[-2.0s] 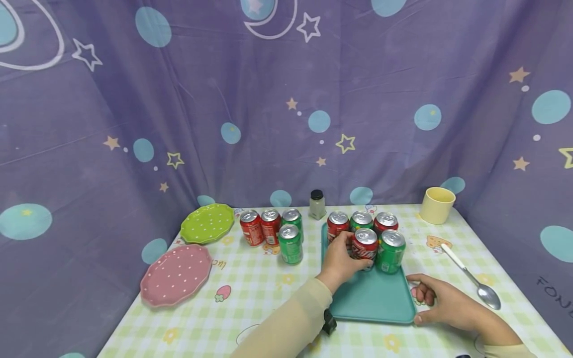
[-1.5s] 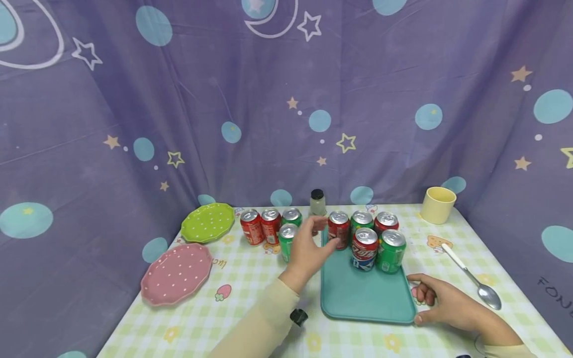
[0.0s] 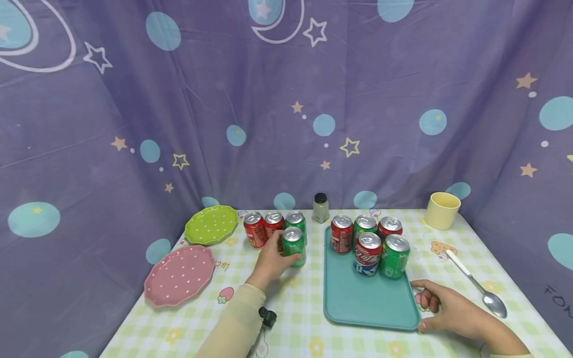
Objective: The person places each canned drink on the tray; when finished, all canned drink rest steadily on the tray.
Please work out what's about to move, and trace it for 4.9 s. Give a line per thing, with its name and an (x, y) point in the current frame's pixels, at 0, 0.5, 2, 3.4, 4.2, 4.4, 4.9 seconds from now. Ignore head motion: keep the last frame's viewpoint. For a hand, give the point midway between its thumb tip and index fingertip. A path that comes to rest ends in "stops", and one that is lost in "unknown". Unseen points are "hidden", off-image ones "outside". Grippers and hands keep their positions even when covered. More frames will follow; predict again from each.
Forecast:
green soda can: (294, 247) (292, 247) (342, 252) stops
left hand: (288, 244) (288, 244) (335, 249) (300, 220) (236, 219) (243, 223) (247, 225)

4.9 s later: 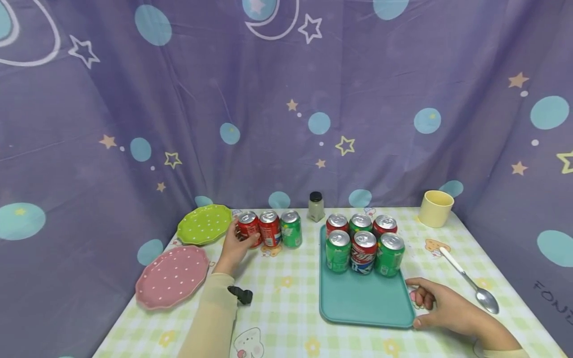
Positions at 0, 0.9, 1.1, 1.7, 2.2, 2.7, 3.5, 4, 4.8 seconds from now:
red cola can: (250, 229) (243, 227) (236, 221) (223, 202) (263, 205) (323, 233) (384, 277) (396, 277) (398, 274)
left hand: (241, 225) (235, 223) (228, 218) (217, 200) (256, 203) (319, 232) (379, 276) (389, 275) (390, 272)

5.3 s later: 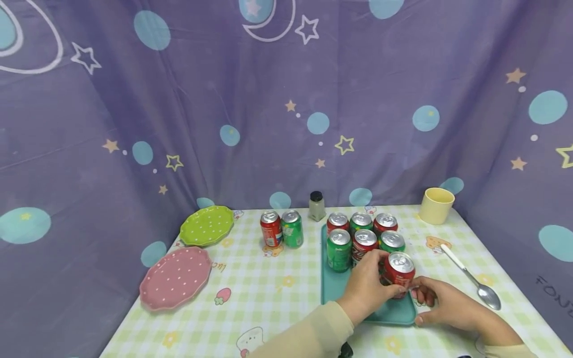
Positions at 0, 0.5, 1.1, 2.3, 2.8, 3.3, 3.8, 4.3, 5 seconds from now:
red cola can: (271, 229) (271, 229) (271, 229) (272, 229) (272, 229) (267, 230) (255, 217) (279, 221) (335, 255)
left hand: (391, 271) (391, 270) (336, 236) (265, 221) (267, 222) (262, 223) (250, 213) (274, 219) (332, 252)

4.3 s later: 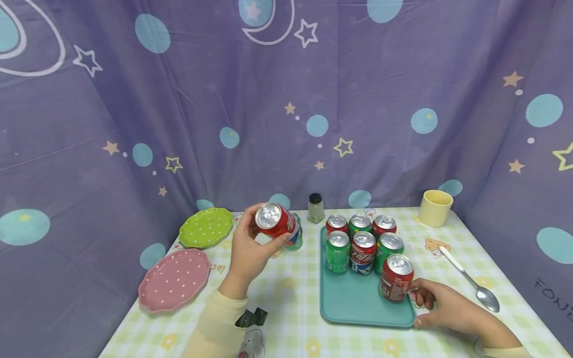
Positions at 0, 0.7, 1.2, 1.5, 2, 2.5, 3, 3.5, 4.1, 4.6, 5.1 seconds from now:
red cola can: (278, 223) (333, 257) (351, 273) (358, 275) (364, 275) stops
left hand: (272, 220) (331, 253) (349, 265) (355, 268) (357, 268) (359, 270) (359, 270) (350, 264) (277, 218) (280, 225) (286, 226)

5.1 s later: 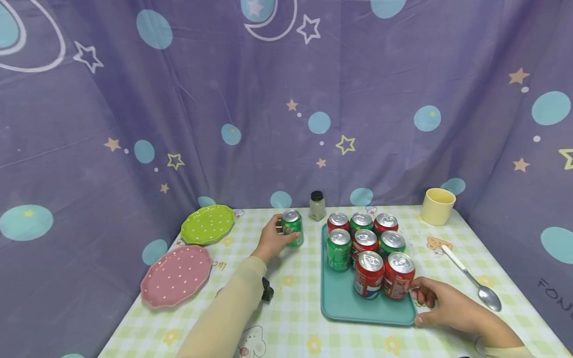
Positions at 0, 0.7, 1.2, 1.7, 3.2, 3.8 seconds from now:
green soda can: (292, 229) (289, 229) (296, 237) (323, 257) (341, 271) (341, 272)
left hand: (287, 224) (284, 225) (291, 234) (319, 255) (334, 268) (334, 268)

